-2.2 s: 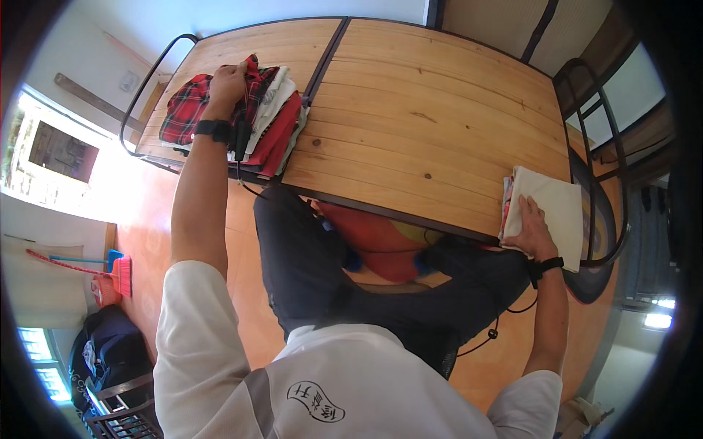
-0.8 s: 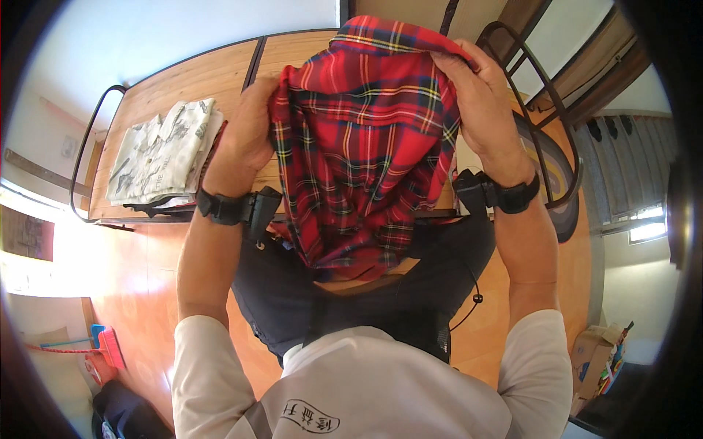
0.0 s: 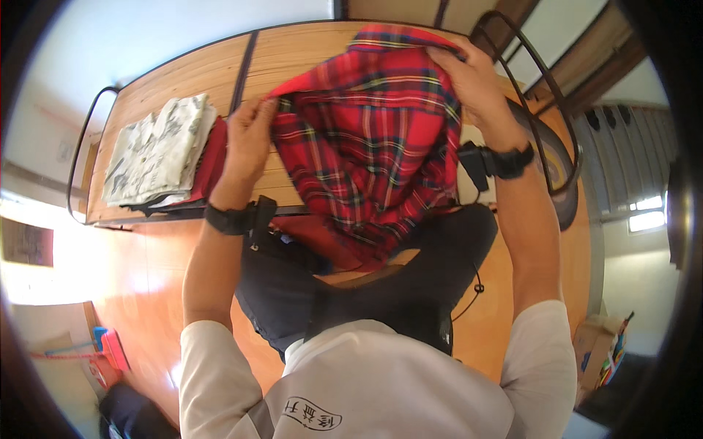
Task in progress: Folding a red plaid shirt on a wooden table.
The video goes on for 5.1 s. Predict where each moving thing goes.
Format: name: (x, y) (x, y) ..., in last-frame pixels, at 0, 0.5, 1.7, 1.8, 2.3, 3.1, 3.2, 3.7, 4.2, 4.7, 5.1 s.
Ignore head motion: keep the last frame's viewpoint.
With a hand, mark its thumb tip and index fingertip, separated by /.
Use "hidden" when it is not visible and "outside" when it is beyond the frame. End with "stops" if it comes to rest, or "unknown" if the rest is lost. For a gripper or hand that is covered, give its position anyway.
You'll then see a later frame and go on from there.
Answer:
red plaid shirt: (368, 143) (342, 149) (321, 155) (327, 143) (314, 179) (298, 179) (298, 178) (336, 132) (331, 163) stops
left hand: (273, 99)/(285, 100) (262, 48)/(274, 51) (195, 95)/(200, 97) (191, 112)/(191, 110) (192, 140)/(197, 136) (201, 133)/(206, 132) (203, 129)/(207, 129) (172, 117)/(177, 107) (174, 120)/(178, 114) (178, 121)/(181, 113) (192, 117)/(199, 109)
right hand: (430, 49)/(423, 38) (398, 82)/(405, 78) (417, 130)/(415, 118) (445, 106)/(450, 94) (418, 164)/(423, 155) (365, 174)/(369, 163) (364, 178)/(367, 168) (458, 71)/(447, 75) (419, 121)/(424, 120) (426, 125)/(430, 127) (418, 117)/(416, 118)

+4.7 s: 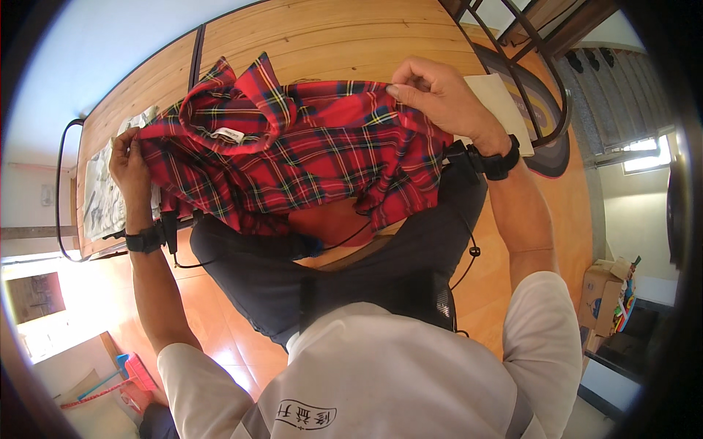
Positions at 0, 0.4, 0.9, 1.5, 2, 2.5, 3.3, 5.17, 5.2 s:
left hand: (135, 138)/(137, 129) (146, 132)/(152, 122) (140, 127)/(145, 120) (138, 124)/(144, 117) (133, 123)/(135, 118) (129, 118)/(132, 111) (120, 130)/(121, 120) (146, 122)/(149, 113) (145, 121)/(148, 112)
right hand: (392, 94)/(398, 95) (385, 85)/(384, 86) (381, 111)/(381, 100) (393, 76)/(396, 83) (400, 73)/(405, 68) (406, 82)/(410, 83) (441, 43)/(446, 41) (406, 34)/(413, 32) (407, 33)/(413, 32)

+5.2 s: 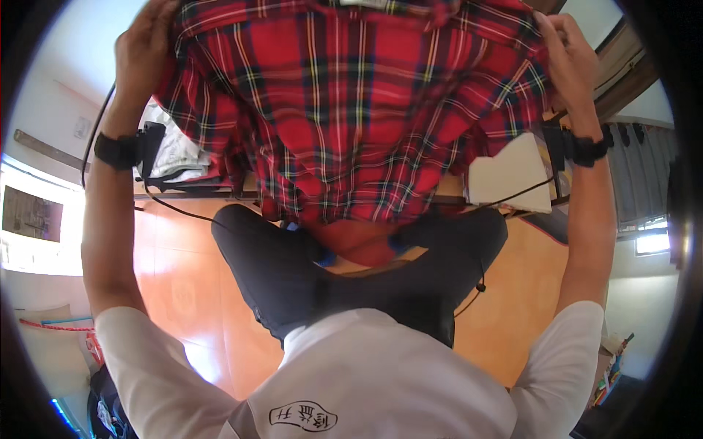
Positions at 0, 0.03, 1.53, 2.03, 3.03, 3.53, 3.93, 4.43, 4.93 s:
red plaid shirt: (354, 104) (352, 103) (356, 158) (350, 152) (347, 166) (353, 176) (367, 223) (370, 248) (375, 267)
left hand: (172, 9)/(179, 2) (170, 7)/(176, 1) (185, 39)/(181, 33) (185, 34)/(181, 13) (272, 72)/(280, 51) (324, 80)/(336, 51) (374, 219)/(385, 202) (410, 261)/(417, 260) (413, 270)/(417, 264)
right hand: (538, 22)/(539, 23) (537, 21)/(537, 23) (533, 82)/(544, 80) (520, 76)/(537, 78) (429, 111)/(434, 98) (434, 100)/(461, 74) (496, 210)/(523, 200) (505, 232)/(509, 222) (543, 245)/(549, 239)

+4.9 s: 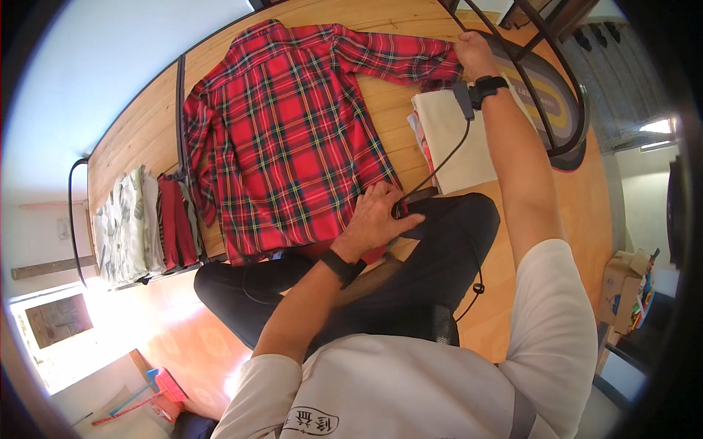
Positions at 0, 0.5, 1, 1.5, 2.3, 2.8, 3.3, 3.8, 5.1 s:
red plaid shirt: (288, 140) (287, 137) (278, 129) (279, 130) (278, 135) (283, 133) (276, 130) (278, 151) (271, 137)
left hand: (407, 211)/(401, 193) (356, 168)/(343, 144) (371, 189)/(352, 144) (387, 212)/(383, 174) (376, 192)/(371, 167) (387, 203)/(381, 175) (384, 205)/(381, 186) (378, 200)/(377, 196) (379, 206)/(374, 199)
right hand: (457, 43)/(459, 40) (389, 72)/(384, 57) (382, 53)/(381, 46) (368, 55)/(372, 49) (353, 87)/(362, 86) (360, 94)/(374, 85) (361, 49)/(371, 48) (362, 78)/(375, 76) (444, 29)/(444, 26)

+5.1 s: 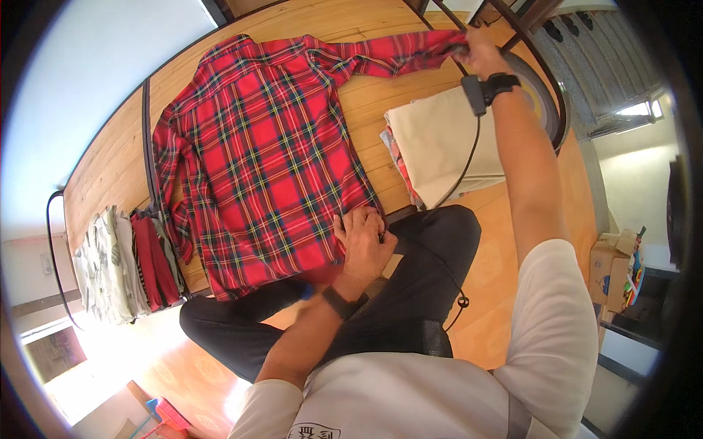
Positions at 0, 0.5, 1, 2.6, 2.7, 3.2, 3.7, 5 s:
red plaid shirt: (269, 165) (285, 164) (252, 178) (223, 197) (223, 199) (237, 193) (261, 199) (263, 192)
left hand: (384, 235)/(379, 229) (395, 233)/(388, 231) (373, 237)/(363, 236) (349, 244)/(350, 234) (347, 245)/(348, 236) (345, 252)/(333, 235) (344, 242)/(335, 233) (313, 216)/(303, 206)
right hand: (454, 40)/(453, 36) outside outside outside outside (320, 63)/(311, 55) (373, 179)/(371, 175) (351, 212)/(351, 206)

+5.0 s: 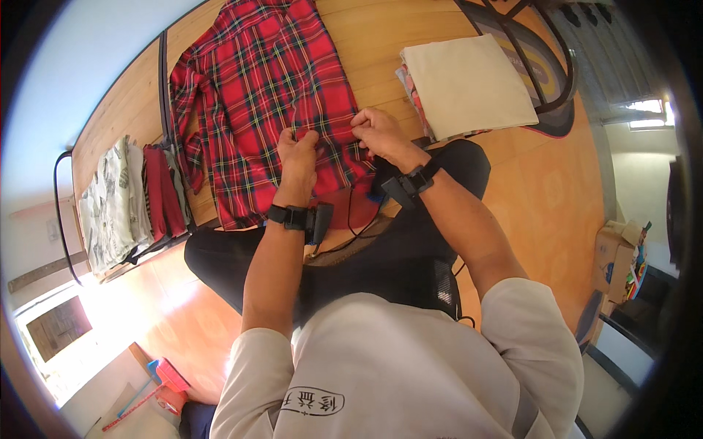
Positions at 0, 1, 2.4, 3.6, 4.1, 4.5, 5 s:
red plaid shirt: (269, 112) (263, 103) (260, 102) (241, 128) (259, 118) (248, 123) (234, 126)
left hand: (317, 132)/(307, 125) (364, 154)/(355, 121) (353, 146)/(345, 118) (205, 176)/(193, 177) (224, 187)/(219, 189) (201, 181)/(181, 180) (177, 180)/(180, 181)
right hand: (354, 130)/(353, 126) (358, 110)/(362, 108) (285, 8)/outside (333, 137)/(347, 121) (356, 119)/(370, 120) (345, 109)/(364, 93) (208, 189)/(215, 173)

